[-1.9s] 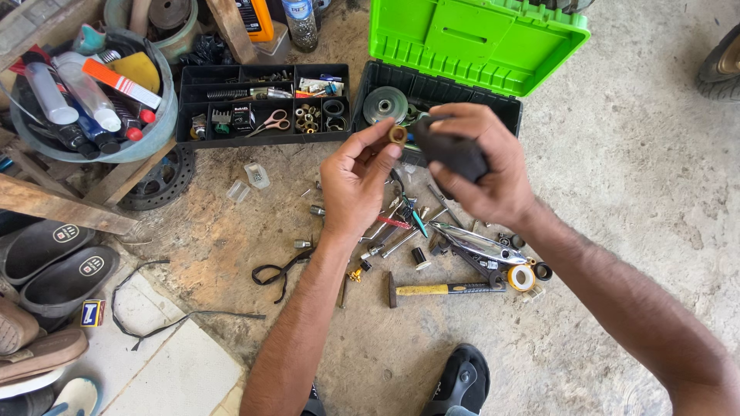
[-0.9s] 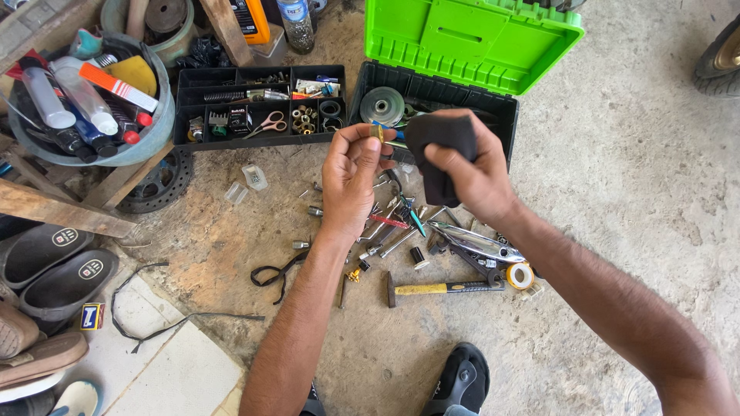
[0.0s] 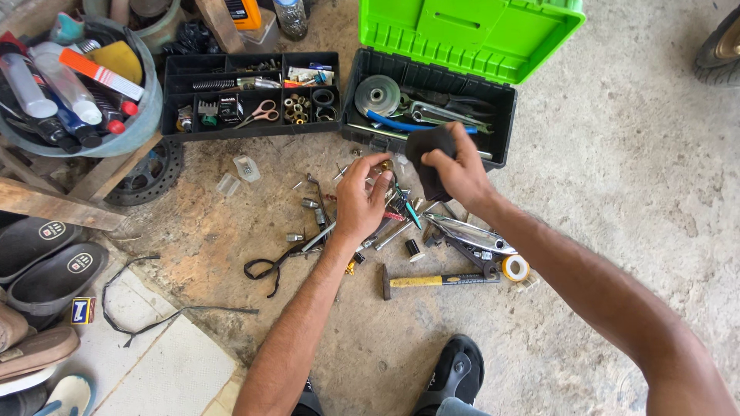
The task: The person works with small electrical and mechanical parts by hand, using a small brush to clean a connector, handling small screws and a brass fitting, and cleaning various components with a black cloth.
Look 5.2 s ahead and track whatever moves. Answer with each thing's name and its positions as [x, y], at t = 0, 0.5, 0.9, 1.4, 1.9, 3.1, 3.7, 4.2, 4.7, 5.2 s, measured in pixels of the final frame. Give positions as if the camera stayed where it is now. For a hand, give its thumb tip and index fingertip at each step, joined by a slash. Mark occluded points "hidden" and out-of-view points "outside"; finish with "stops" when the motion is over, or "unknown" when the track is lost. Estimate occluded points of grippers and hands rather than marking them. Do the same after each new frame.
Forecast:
small brass ring fitting: [385, 166] [378, 170] [370, 163] [315, 112] hidden hidden hidden hidden hidden hidden
black cloth: [430, 156] [430, 189] [446, 201] stops
short silver screw: hidden hidden hidden hidden hidden hidden hidden hidden [386, 165] [421, 144]
left hand: [390, 172]/[388, 157] [383, 175]/[380, 162] [373, 170]/[369, 157] [317, 120]/[312, 103] [306, 121]/[304, 107] [336, 176]/[338, 171] [340, 187]/[338, 182] [337, 188]/[336, 185] [335, 190]/[329, 181] [333, 168]/[329, 166]
right hand: [429, 149]/[434, 133] [429, 204]/[437, 175] [403, 186]/[410, 173] [344, 134]/[347, 120] [345, 128]/[347, 117] [385, 166]/[386, 159] [375, 187]/[368, 184] [380, 179]/[375, 172] [387, 169]/[390, 167] [429, 151]/[423, 145]

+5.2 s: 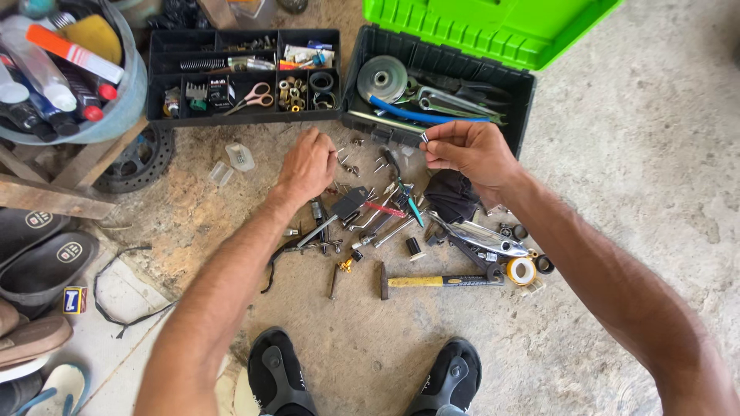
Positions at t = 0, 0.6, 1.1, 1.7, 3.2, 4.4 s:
short silver screw: [424, 138] [436, 157] [343, 164] [233, 154] hidden hidden
small thin silver pin: [340, 150] [373, 174] [255, 180] [193, 174] hidden hidden
left hand: [331, 157]/[328, 154] [361, 182]/[349, 179] [243, 188]/[234, 188] [191, 180]/[185, 181] [247, 158]/[239, 155] [311, 196]/[303, 179]
right hand: [433, 146]/[427, 139] [452, 169]/[442, 155] [359, 172]/[351, 158] [235, 158]/[232, 150] [267, 143]/[269, 138] [412, 159]/[413, 141]

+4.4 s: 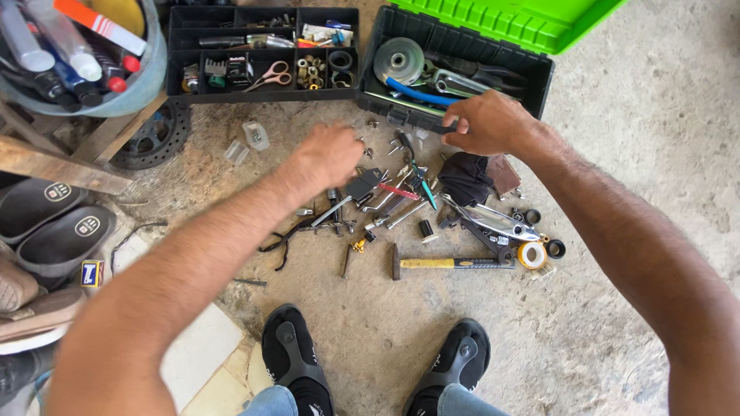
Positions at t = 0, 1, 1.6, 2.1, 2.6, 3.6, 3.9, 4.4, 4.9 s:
black connector with brass plate: hidden [407, 183] [387, 152] [401, 142] [395, 129] [370, 151] [358, 129] [349, 135] [331, 131]
thin metal rod: hidden hidden hidden [409, 165] [407, 130] [391, 160] [409, 177] [402, 139] [387, 160]
left hand: [344, 177]/[336, 161] [413, 191]/[406, 178] [392, 155]/[385, 152] [403, 148]/[397, 141] [399, 139]/[389, 122] [366, 162]/[367, 135] [358, 142]/[360, 122] [348, 146]/[347, 121] [330, 141]/[329, 125]
right hand: [447, 141]/[447, 125] [448, 184]/[448, 173] [431, 189]/[430, 181] [411, 177]/[409, 150] [412, 161]/[406, 158] [406, 183]/[395, 178] [422, 197]/[409, 197] [415, 168]/[410, 165] [394, 175]/[397, 168]

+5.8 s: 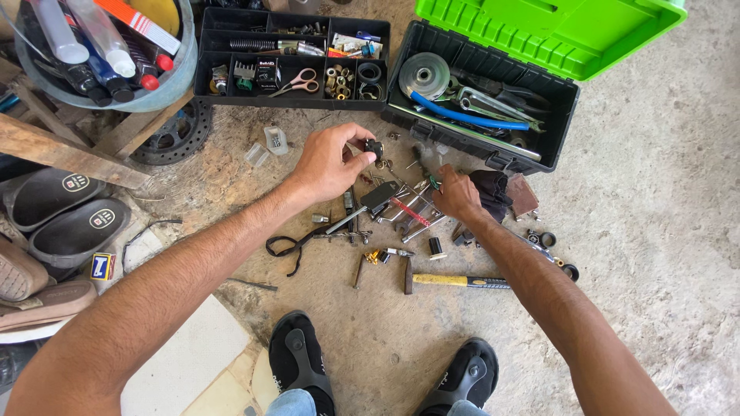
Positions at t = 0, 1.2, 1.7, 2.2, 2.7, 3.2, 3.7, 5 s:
teal and black toothbrush: [431, 179] [577, 230] [479, 156] [463, 181] [591, 104] [575, 32] [480, 114] [449, 155]
black connector with brass plate: [372, 149] [422, 135] [401, 96] [406, 53] [503, 24] [456, 33] [424, 81] [418, 82]
left hand: [371, 158]/[370, 142] [411, 156]/[400, 123] [401, 112]/[384, 94] [409, 74]/[379, 56] [509, 50]/outside [467, 56]/outside [427, 101]/[414, 71] [408, 83]/[417, 87]
right hand: [438, 194]/[442, 170] [543, 204]/[530, 200] [462, 133]/[442, 155] [450, 164]/[422, 190] [530, 90]/[477, 119] [514, 38]/[471, 88] [473, 110]/[445, 141] [451, 149]/[438, 184]

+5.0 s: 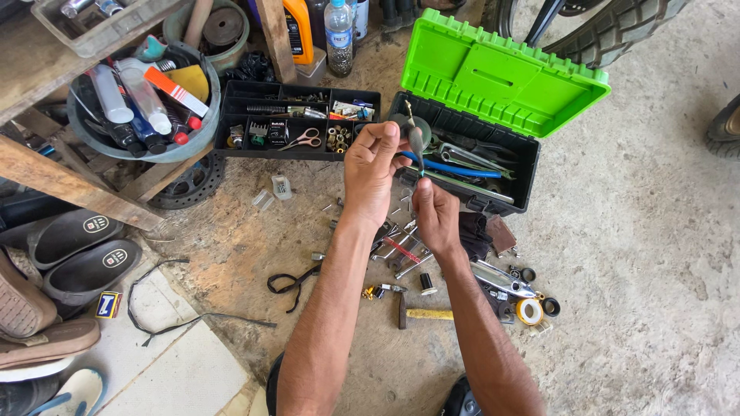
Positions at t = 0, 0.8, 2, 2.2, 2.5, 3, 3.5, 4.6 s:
teal and black toothbrush: [422, 173] [439, 160] [448, 164] [440, 163] [429, 170] [424, 167] [459, 132] [476, 133]
black connector with brass plate: [400, 129] [406, 130] [408, 138] [407, 136] [399, 124] [395, 122] [406, 140] [443, 140]
left hand: [393, 129]/[400, 133] [397, 138]/[408, 118] [405, 149]/[404, 123] [410, 152]/[402, 124] [400, 139]/[389, 117] [396, 138]/[384, 114] [414, 149]/[400, 112] [441, 157]/[430, 127]
right hand: [428, 181]/[421, 210] [438, 167]/[414, 184] [449, 169]/[427, 187] [440, 171]/[421, 189] [430, 174]/[417, 190] [426, 172]/[413, 190] [434, 148]/[428, 144] [465, 140]/[447, 148]

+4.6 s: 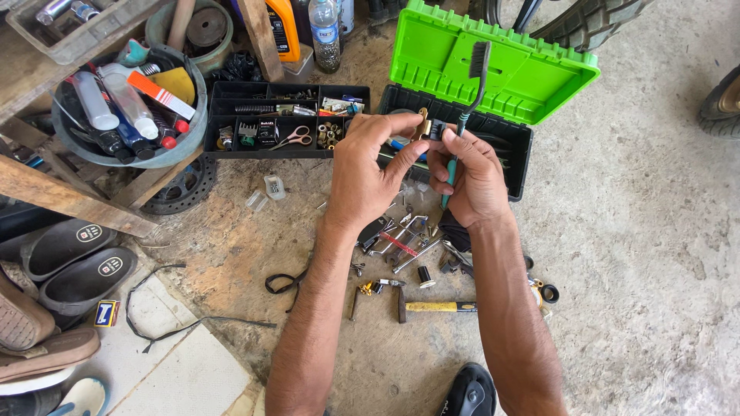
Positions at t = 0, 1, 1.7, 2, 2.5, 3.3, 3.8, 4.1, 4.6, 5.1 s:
teal and black toothbrush: [464, 120] [405, 169] [420, 153] [418, 157] [454, 147] [403, 163] [413, 161] [439, 149] [405, 213] [408, 225]
black connector with brass plate: [431, 128] [378, 122] [377, 122] [377, 123] [373, 127] [383, 125] [390, 127] [386, 134] [376, 188] [385, 199]
left hand: [429, 145]/[417, 115] [375, 131]/[371, 112] [379, 131]/[370, 110] [382, 132]/[373, 112] [385, 133]/[378, 114] [394, 145]/[379, 112] [399, 146]/[385, 118] [399, 146]/[386, 123] [384, 196]/[377, 180] [393, 205]/[387, 191]
right hand: [453, 127]/[435, 136] [411, 175]/[391, 187] [417, 160]/[402, 174] [424, 163]/[406, 181] [456, 151]/[427, 169] [409, 166]/[396, 182] [418, 163]/[407, 180] [437, 154]/[420, 172] [404, 215]/[409, 212] [419, 223]/[424, 208]

